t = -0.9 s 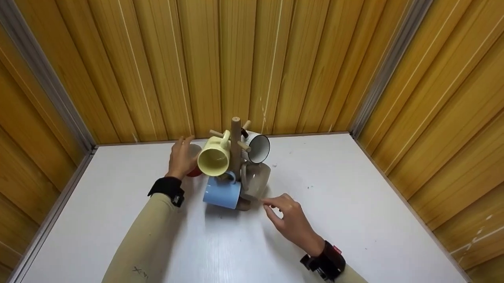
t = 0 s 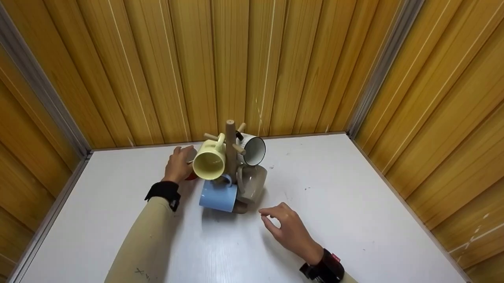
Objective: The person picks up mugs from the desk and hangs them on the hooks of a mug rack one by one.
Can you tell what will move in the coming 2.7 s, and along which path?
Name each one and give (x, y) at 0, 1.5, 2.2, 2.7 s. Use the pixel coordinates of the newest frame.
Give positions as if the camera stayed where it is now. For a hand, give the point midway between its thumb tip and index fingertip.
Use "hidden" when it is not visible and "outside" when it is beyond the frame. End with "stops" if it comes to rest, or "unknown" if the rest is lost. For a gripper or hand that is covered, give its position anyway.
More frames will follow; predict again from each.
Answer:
red mug: (190, 166) (167, 165) (171, 182) (182, 187)
left hand: (200, 156) (158, 156) (157, 174) (167, 179)
right hand: (265, 218) (258, 218) (248, 218) (243, 209)

